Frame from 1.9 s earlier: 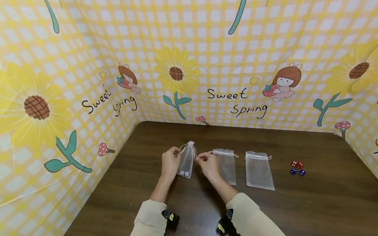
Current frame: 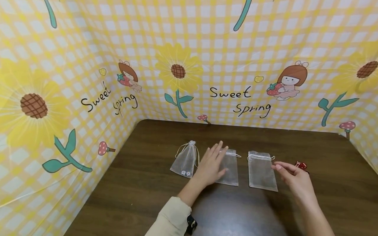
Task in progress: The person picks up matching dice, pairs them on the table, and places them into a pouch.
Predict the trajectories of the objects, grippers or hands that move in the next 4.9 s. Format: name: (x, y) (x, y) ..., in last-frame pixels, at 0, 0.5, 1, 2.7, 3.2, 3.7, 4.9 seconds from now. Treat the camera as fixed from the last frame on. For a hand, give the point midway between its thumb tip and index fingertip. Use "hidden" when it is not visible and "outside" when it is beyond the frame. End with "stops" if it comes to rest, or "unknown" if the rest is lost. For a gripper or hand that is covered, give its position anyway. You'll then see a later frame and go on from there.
blue die: (308, 174) (308, 174) hidden (305, 173) (290, 170) (263, 180) (239, 206)
left hand: (220, 157) (222, 165) (221, 170) unknown
right hand: (266, 162) (268, 163) (285, 163) (298, 170) (283, 168) (256, 179) (232, 205)

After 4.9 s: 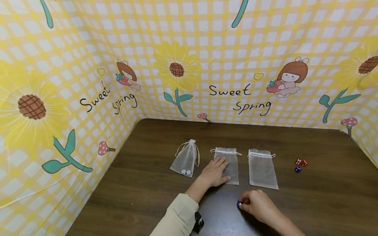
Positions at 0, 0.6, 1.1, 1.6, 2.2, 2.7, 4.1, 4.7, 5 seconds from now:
blue die: (298, 170) (298, 170) (298, 170) (294, 168) (289, 166) (271, 172) (248, 202) (248, 208) (248, 208)
right hand: (232, 204) (263, 167) (286, 162) (287, 166) (278, 165) (261, 172) (238, 202) (239, 208) (240, 209)

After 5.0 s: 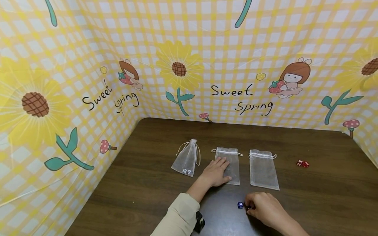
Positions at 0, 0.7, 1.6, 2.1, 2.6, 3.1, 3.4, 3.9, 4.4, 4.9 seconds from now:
sheer white drawstring pouch: (229, 167) (229, 167) (226, 166) (229, 157) (233, 162) (238, 170) (240, 176) (243, 180) stops
left hand: (223, 169) (223, 168) (216, 167) (217, 159) (221, 165) (225, 174) (227, 181) (230, 189) (230, 191) (229, 187)
right hand: (240, 209) (243, 197) (242, 190) (243, 189) (243, 187) (243, 176) (244, 173) (244, 171) (241, 173) (243, 169)

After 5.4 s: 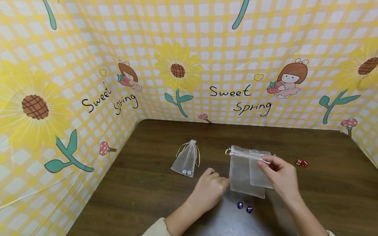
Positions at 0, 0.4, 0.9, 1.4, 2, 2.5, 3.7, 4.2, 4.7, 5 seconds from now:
sheer white drawstring pouch: (247, 172) (245, 171) (240, 179) (237, 182) (231, 181) (230, 181) (231, 185) (232, 188) stops
blue die: (249, 209) (249, 209) (249, 209) (249, 209) (249, 209) (249, 209) (260, 196) (270, 183) (271, 175) (271, 168)
left hand: (220, 180) (210, 160) (221, 165) (223, 169) (221, 168) (221, 167) (222, 172) (224, 175) stops
right hand: (252, 161) (253, 166) (244, 174) (243, 175) (240, 185) (240, 202) (251, 195) (260, 183) (262, 173) (263, 169)

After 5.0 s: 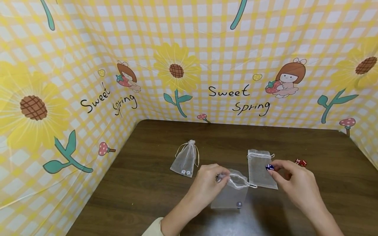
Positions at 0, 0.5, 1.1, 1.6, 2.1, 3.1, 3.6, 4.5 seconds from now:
sheer white drawstring pouch: (231, 189) (232, 190) (232, 191) (230, 185) (228, 182) stops
blue die: (239, 205) (239, 205) (239, 205) (239, 205) (239, 205) (238, 205) (240, 205) (258, 176)
blue die: (269, 168) (258, 170) (239, 180) (222, 196) stops
right hand: (262, 168) (249, 170) (231, 179) (237, 176) (241, 180) (231, 202) (233, 204) (250, 177)

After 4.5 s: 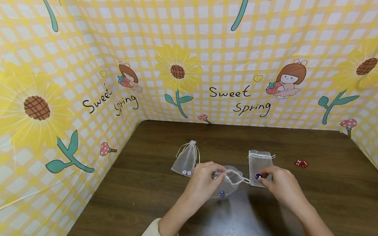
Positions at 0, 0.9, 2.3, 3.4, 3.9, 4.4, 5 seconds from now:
blue die: (259, 176) (262, 167) (240, 174) (228, 196) (229, 196) (227, 195) (241, 191)
blue die: (222, 195) (223, 196) (224, 197) (221, 198) (223, 197) (221, 196) (235, 193)
right hand: (250, 177) (254, 168) (231, 174) (242, 171) (239, 175) (239, 180) (247, 172)

